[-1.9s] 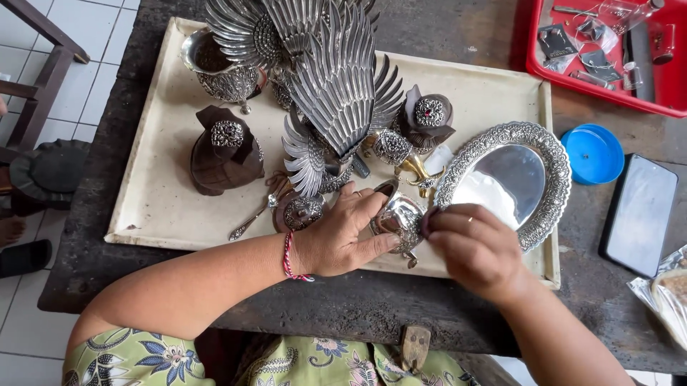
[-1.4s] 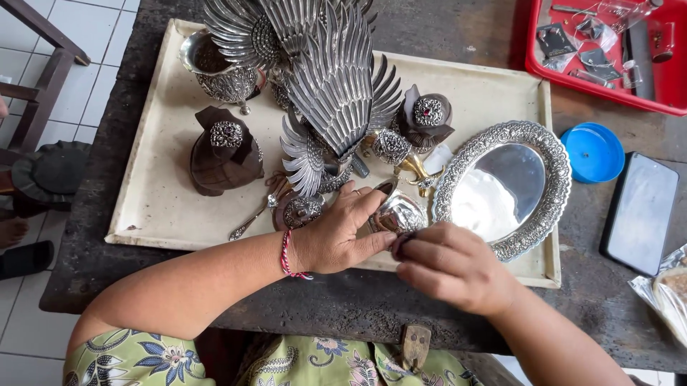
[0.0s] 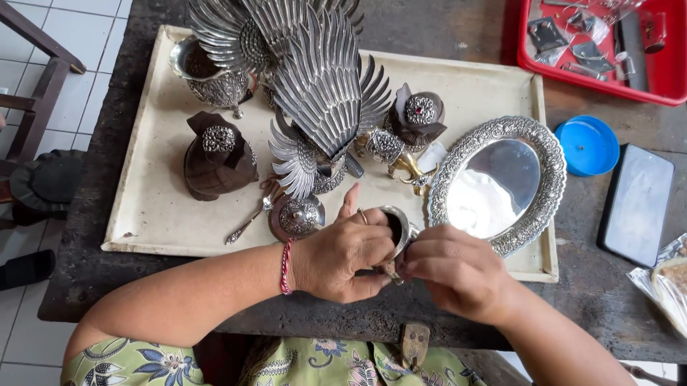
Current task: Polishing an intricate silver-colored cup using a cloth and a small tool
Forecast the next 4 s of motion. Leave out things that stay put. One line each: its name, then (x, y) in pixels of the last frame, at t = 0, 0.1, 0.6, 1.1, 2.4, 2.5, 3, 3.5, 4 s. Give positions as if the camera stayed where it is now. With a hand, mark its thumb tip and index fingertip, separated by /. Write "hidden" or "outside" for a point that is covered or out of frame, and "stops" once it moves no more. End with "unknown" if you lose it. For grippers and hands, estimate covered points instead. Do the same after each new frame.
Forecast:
small ornate silver cup: (395, 236) (397, 241) (396, 241) (392, 232) (401, 217) (396, 215) (394, 219) (394, 214) (390, 221)
dark maroon polishing cloth: (408, 251) (418, 238) (414, 249) (412, 238) (411, 230) (411, 229) (421, 226) (413, 227) (421, 218)
left hand: (386, 278)/(376, 271) (386, 276)/(377, 267) (383, 276)/(370, 270) (391, 266)/(369, 251) (395, 257)/(394, 239) (393, 251)/(392, 234) (401, 253)/(385, 239) (401, 253)/(386, 229) (391, 251)/(390, 234)
right hand: (427, 275)/(412, 267) (434, 238)/(430, 243) (438, 268)/(419, 264) (421, 251)/(409, 249) (410, 267)/(394, 266) (421, 245)/(408, 245) (433, 242)/(421, 240) (428, 249)/(417, 241) (430, 234)/(430, 231)

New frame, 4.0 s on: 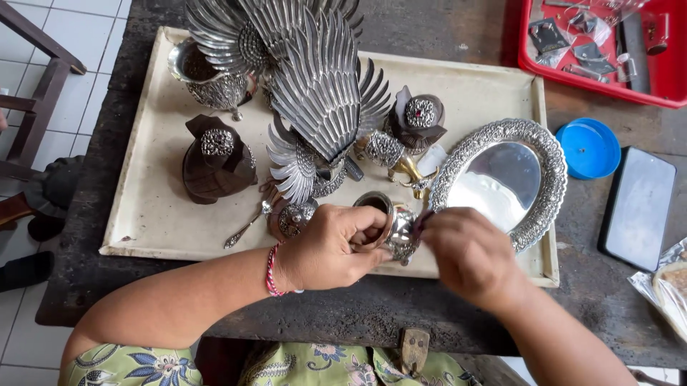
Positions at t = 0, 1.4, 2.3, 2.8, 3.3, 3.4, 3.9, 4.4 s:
dark maroon polishing cloth: (422, 224) (421, 234) (415, 228) (404, 240) (402, 238) (413, 226) (384, 249) (410, 228)
left hand: (392, 257)/(391, 239) (394, 253)/(378, 254) (386, 224)/(386, 227) (381, 221)/(380, 226) (387, 219)/(388, 222) (390, 220)/(391, 223) (393, 223)/(374, 228) (383, 211)/(388, 212)
right hand: (431, 240)/(431, 238) (436, 242)/(434, 241) (423, 234)/(416, 236) (423, 270)/(408, 265) (411, 273)/(395, 259) (419, 249)/(412, 242) (394, 281)/(380, 269) (421, 254)/(410, 240)

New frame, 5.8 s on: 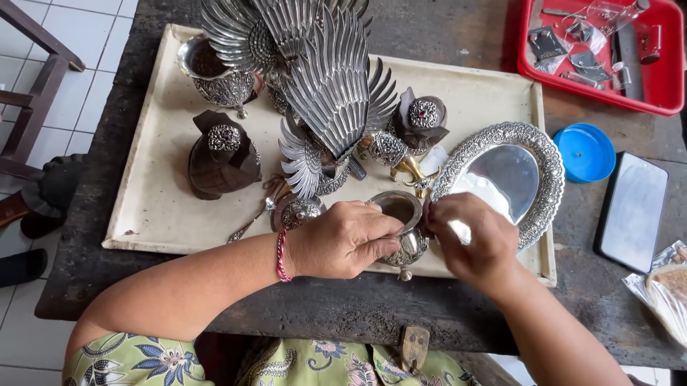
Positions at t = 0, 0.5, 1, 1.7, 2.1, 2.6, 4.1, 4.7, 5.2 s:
small ornate silver cup: (400, 231) (398, 227) (402, 231) (398, 214) (400, 212) (396, 224) (395, 217) (403, 220) (401, 215)
dark maroon polishing cloth: (427, 220) (401, 248) (428, 220) (398, 242) (388, 248) (422, 222) (413, 226) (423, 216) (408, 233)
left hand: (400, 243)/(400, 242) (400, 244)/(397, 248) (394, 247)/(391, 241) (384, 239)/(385, 233) (400, 260)/(392, 240) (399, 261)/(385, 242) (397, 252)/(397, 225) (402, 267)/(389, 229) (406, 270)/(398, 235)
right hand: (432, 217)/(436, 217) (409, 248)/(400, 258) (434, 225)/(439, 219) (419, 278)/(401, 259) (395, 255)/(387, 261) (431, 224)/(426, 228) (423, 248)/(412, 242) (435, 223)/(436, 220) (424, 260)/(415, 252)

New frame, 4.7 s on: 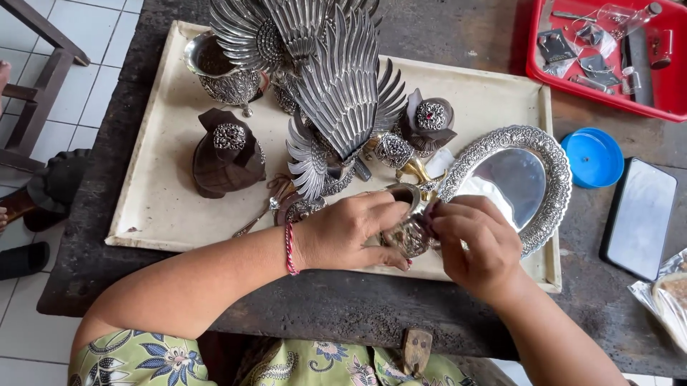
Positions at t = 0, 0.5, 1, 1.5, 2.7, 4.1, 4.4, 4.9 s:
dark maroon polishing cloth: (429, 219) (414, 236) (414, 236) (429, 213) (413, 234) (409, 239) (418, 232) (415, 230)
left hand: (406, 270)/(395, 231) (412, 273)/(404, 237) (404, 265)/(399, 226) (401, 250)/(406, 206) (399, 259)/(398, 207) (401, 257)/(389, 230) (403, 270)/(383, 232) (406, 269)/(391, 230)
right hand: (441, 226)/(443, 223) (430, 264)/(421, 256) (432, 261)/(421, 253) (436, 228)/(429, 228) (425, 252)/(420, 253) (417, 268)/(403, 261) (430, 254)/(424, 249) (429, 257)/(418, 250)

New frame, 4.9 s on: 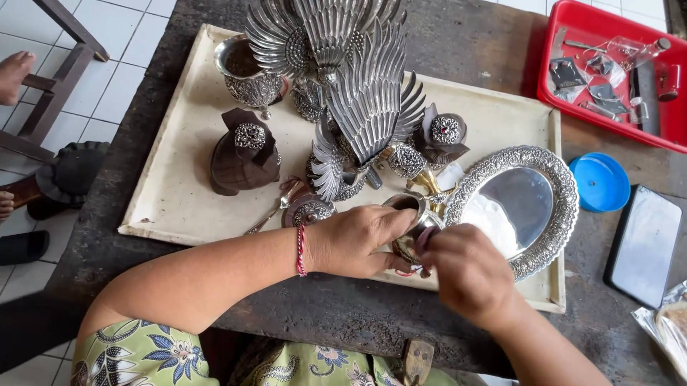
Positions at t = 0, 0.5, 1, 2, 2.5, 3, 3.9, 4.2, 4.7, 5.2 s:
dark maroon polishing cloth: (426, 239) (441, 224) (411, 250) (417, 248) (431, 235) (432, 232) (434, 234) (424, 243) (441, 225) (423, 244)
left hand: (414, 277)/(401, 238) (411, 279)/(414, 244) (416, 282)/(407, 246) (405, 262)/(400, 239) (416, 272)/(404, 234) (418, 273)/(412, 235) (412, 262)/(402, 224) (406, 259)/(401, 232) (411, 280)/(398, 245) (414, 277)/(400, 246)
right hand: (438, 266)/(428, 258) (449, 236)/(440, 238) (428, 285)/(411, 268) (424, 287)/(410, 271) (440, 255)/(437, 252) (438, 251)/(426, 251) (444, 255)/(436, 251) (440, 273)/(427, 266) (452, 229)/(455, 228) (437, 276)/(423, 266)

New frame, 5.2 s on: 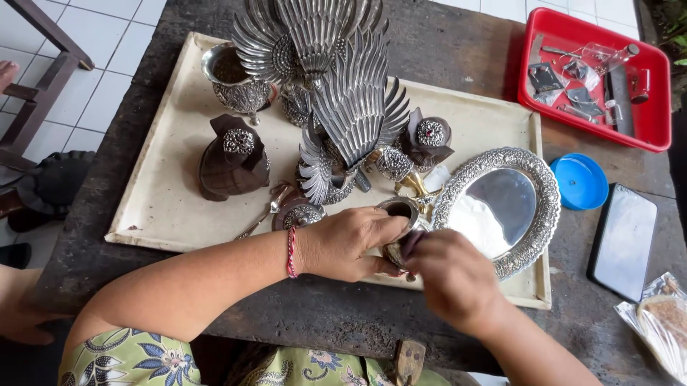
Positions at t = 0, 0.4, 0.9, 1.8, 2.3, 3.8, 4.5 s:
dark maroon polishing cloth: (411, 243) (402, 251) (422, 233) (416, 237) (429, 224) (432, 229) (446, 214)
left hand: (404, 277)/(389, 246) (395, 254)/(388, 234) (402, 259)/(385, 228) (399, 261)/(390, 233) (403, 269)/(381, 236) (397, 277)/(390, 248) (403, 273)/(382, 238)
right hand: (426, 274)/(412, 265) (410, 288)/(394, 273) (431, 257)/(421, 249) (426, 262)/(411, 257) (433, 250)/(431, 241) (438, 228)/(438, 228) (449, 227)/(444, 226)

